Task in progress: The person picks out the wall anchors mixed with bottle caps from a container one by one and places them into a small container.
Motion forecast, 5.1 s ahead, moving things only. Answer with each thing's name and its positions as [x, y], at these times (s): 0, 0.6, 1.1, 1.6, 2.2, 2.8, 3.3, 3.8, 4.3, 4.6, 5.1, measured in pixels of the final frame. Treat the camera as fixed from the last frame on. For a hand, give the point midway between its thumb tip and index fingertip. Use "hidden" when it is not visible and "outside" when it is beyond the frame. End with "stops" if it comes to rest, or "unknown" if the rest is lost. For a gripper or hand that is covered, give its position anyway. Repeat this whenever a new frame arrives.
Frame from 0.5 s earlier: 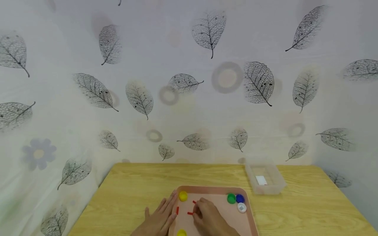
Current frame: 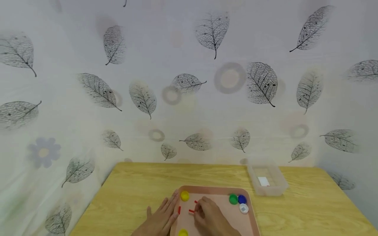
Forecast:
red plastic wall anchor: [192, 211] [196, 206] [201, 203] [209, 197] [221, 186] [234, 183] [243, 179] [253, 175] [264, 174] [267, 174] [267, 173]
right hand: [194, 215] [198, 210] [203, 206] [213, 201] [225, 191] [238, 186] [247, 184] [257, 179] [268, 178] [271, 179] [271, 178]

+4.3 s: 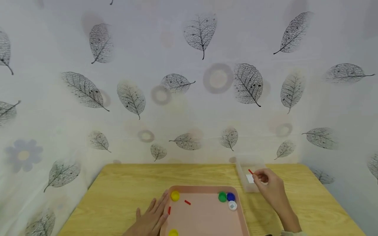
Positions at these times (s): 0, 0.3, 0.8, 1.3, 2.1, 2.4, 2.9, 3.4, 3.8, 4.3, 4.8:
right hand: [255, 176] [258, 176] [259, 176] [257, 177] [257, 177] [257, 176] [259, 174] [255, 171] [248, 171] [238, 173] [225, 179]

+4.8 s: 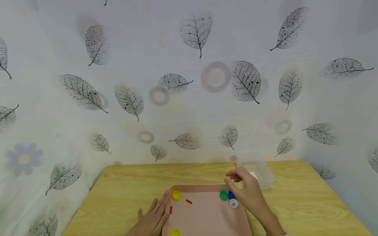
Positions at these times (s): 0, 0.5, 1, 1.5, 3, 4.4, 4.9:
red plastic wall anchor: [189, 201] [189, 201] [189, 201] [189, 201] [189, 201] [191, 194] [193, 189]
right hand: [225, 178] [216, 186] [207, 192] [197, 197] [191, 205] [193, 197] [195, 192]

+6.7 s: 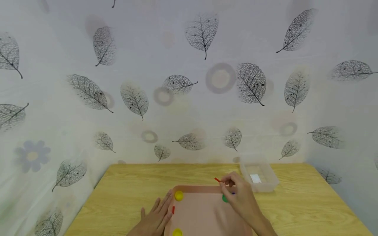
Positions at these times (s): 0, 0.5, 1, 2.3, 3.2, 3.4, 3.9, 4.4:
red plastic wall anchor: [217, 180] [223, 178] [228, 176] [244, 172] [252, 172] [254, 172] stops
right hand: [221, 185] [226, 182] [232, 181] [247, 176] [257, 176] [258, 176] stops

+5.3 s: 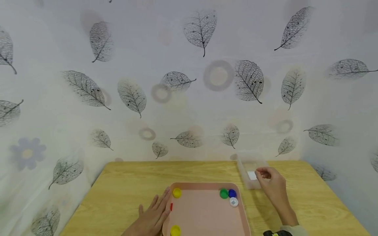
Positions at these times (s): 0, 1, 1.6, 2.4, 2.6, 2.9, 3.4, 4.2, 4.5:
right hand: [257, 172] [245, 172] [228, 178] [211, 188] [206, 191] [197, 194] [185, 200] [174, 207] [174, 207]

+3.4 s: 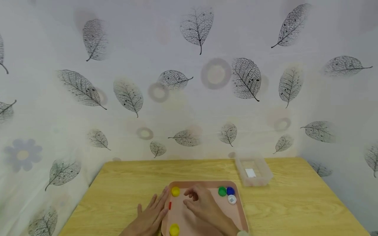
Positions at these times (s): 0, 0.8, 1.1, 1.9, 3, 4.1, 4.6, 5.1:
red plastic wall anchor: [170, 206] [170, 206] [170, 206] [171, 205] [174, 206] [187, 198] [199, 194] [215, 185]
right hand: [183, 199] [172, 206] [172, 206] [169, 208] [171, 211] [186, 201] [199, 197] [215, 188]

